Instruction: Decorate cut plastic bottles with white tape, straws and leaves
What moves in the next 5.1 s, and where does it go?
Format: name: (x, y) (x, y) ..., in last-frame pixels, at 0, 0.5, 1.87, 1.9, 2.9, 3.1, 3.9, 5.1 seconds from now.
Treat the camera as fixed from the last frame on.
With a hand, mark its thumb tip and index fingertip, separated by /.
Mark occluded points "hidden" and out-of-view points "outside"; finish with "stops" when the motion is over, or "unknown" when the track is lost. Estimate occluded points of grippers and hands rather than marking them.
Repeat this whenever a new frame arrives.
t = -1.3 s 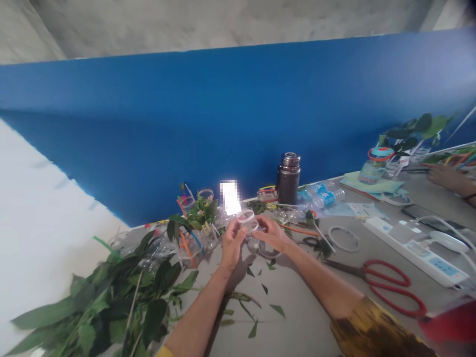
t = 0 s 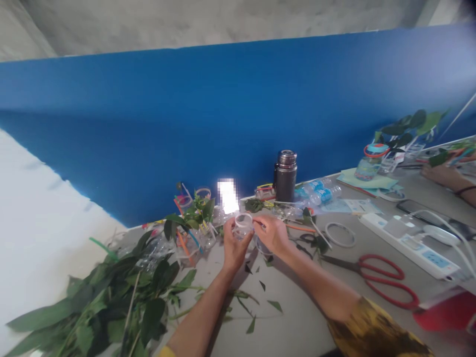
clear cut plastic bottle: (243, 225) (246, 225) (246, 226) (246, 226) (242, 263) (245, 263) (245, 231) (246, 223)
white tape backing strip: (245, 219) (247, 220) (247, 220) (247, 220) (259, 215) (262, 207) hidden hidden
left hand: (250, 230)/(238, 219) (254, 232)/(243, 220) (252, 231)/(249, 221) (252, 231)/(249, 221) (238, 243)/(254, 259) (239, 246)/(255, 257) (240, 235)/(247, 224) (254, 235)/(243, 220)
right hand: (256, 223)/(251, 223) (257, 223)/(254, 226) (255, 223)/(253, 223) (255, 223)/(253, 223) (273, 209)/(271, 212) (276, 204)/(273, 208) outside (256, 228)/(255, 226)

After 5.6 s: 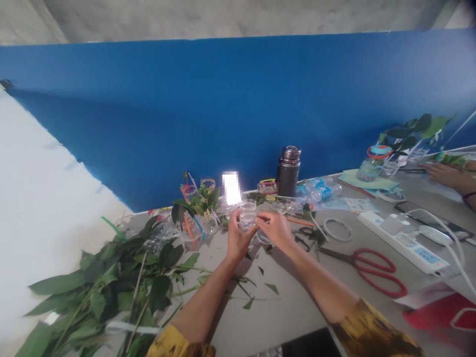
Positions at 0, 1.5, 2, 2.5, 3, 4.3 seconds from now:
clear cut plastic bottle: (248, 215) (253, 210) (254, 211) (254, 213) (254, 210) (281, 201)
white tape backing strip: (248, 220) (253, 215) (253, 217) (251, 220) (252, 219) (249, 209)
left hand: (258, 224)/(242, 211) (249, 220)/(247, 215) (246, 219)/(248, 219) (243, 220)/(247, 221) (247, 220)/(249, 219) (232, 215)/(230, 214)
right hand: (257, 220)/(254, 218) (254, 219)/(256, 212) (252, 221)/(259, 211) (250, 222)/(259, 213) (252, 220)/(261, 212) (289, 195)/(267, 204)

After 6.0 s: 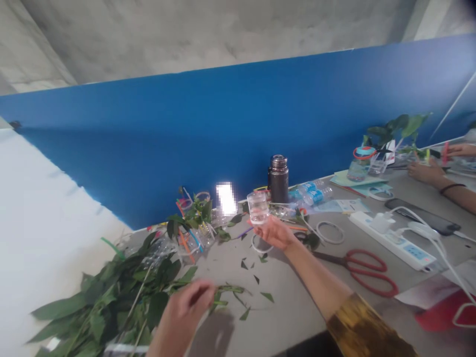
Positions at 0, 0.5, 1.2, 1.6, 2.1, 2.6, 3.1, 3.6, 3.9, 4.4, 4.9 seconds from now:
clear cut plastic bottle: (258, 208) (250, 208) (245, 213) (245, 213) (244, 213) (245, 214) (249, 219) (245, 212) (235, 215) (239, 252) (240, 233)
white tape backing strip: (259, 220) (253, 218) (248, 224) (247, 225) (247, 225) (249, 226) (251, 229) (254, 222) (258, 218) stops
left hand: (215, 292)/(212, 304) (258, 221)/(250, 213) (252, 225)/(241, 218) (254, 226)/(239, 219) (254, 227)/(238, 220) (254, 227)/(239, 221) (256, 229)/(241, 222) (249, 224)/(245, 219) (232, 223)/(240, 219) (237, 230)/(250, 251) (228, 229)/(246, 231)
right hand: (266, 215)/(255, 212) (258, 217)/(255, 208) (256, 221)/(255, 221) (256, 221)/(253, 223) (256, 222)/(252, 223) (257, 222)/(254, 222) (259, 226)/(256, 227) (263, 222)/(261, 225) (273, 216)/(270, 218) (279, 211)/(276, 212) (272, 216)/(273, 220)

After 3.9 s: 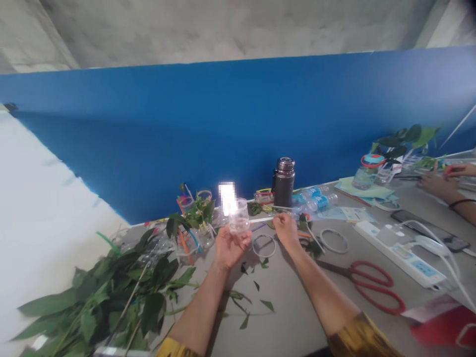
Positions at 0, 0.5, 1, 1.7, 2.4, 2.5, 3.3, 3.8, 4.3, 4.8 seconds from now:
clear cut plastic bottle: (238, 217) (241, 256) (242, 235) (237, 216) (244, 215) (245, 215) (231, 211) (232, 208) (237, 212) (244, 218)
purple straw: (257, 228) (257, 228) hidden hidden hidden hidden (252, 232) (255, 232) (255, 222) (257, 216)
left hand: (235, 224)/(243, 221) (239, 233)/(252, 256) (230, 231)/(248, 233) (229, 221)/(239, 222) (242, 232)/(245, 222) (242, 231)/(245, 222) (226, 221)/(231, 218) (227, 220)/(232, 217) (234, 223)/(237, 227) (240, 229)/(240, 228)
right hand: (276, 219)/(273, 221) (282, 215)/(279, 215) (276, 221)/(277, 225) (249, 231)/(249, 226) (245, 231)/(245, 225) (245, 231)/(245, 225) (263, 224)/(256, 219) (261, 222)/(259, 223) (254, 224)/(257, 224) (253, 219)/(257, 220)

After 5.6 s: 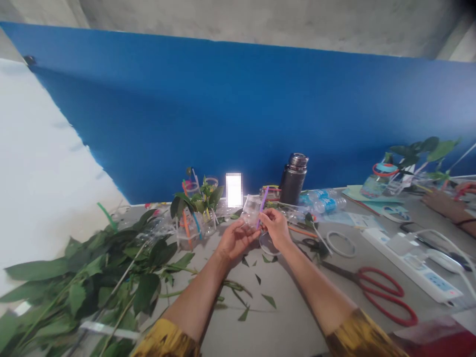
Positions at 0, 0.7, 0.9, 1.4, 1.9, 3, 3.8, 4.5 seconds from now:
purple straw: (262, 207) (260, 206) (262, 207) (265, 205) (263, 204) (267, 210) (267, 216) (275, 202)
left hand: (246, 221)/(251, 219) (249, 221)/(251, 219) (251, 222)/(253, 219) (262, 229)/(253, 216) (261, 226)/(252, 212) (263, 229)/(258, 220) (256, 223)/(247, 212) (243, 214)/(243, 218)
right hand: (257, 213)/(262, 218) (257, 213)/(261, 218) (257, 213)/(255, 216) (258, 211)/(260, 214) (256, 214)/(258, 211) (264, 208)/(265, 199) (265, 213)/(266, 204) (271, 204)/(268, 202)

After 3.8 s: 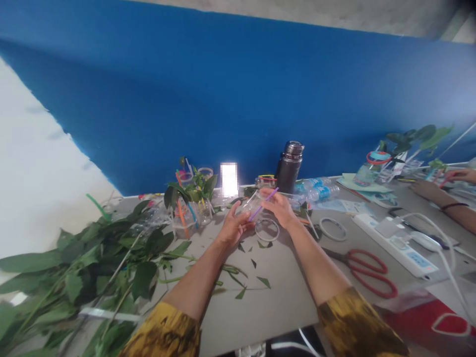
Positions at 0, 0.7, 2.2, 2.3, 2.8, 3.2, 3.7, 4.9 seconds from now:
purple straw: (263, 204) (270, 190) (258, 197) (258, 198) (261, 202) (264, 203) (268, 204) (262, 201)
left hand: (251, 212)/(243, 201) (238, 203)/(238, 207) (244, 207)/(241, 203) (245, 207)/(241, 203) (251, 209)/(246, 201) (253, 211)/(246, 199) (254, 214)/(248, 199) (248, 209)/(242, 199)
right hand: (260, 202)/(261, 193) (266, 192)/(263, 191) (266, 196)/(275, 182) (260, 197)/(263, 192) (257, 203)/(259, 204) (258, 207)/(257, 205) (257, 210)/(260, 210) (261, 200)/(261, 203)

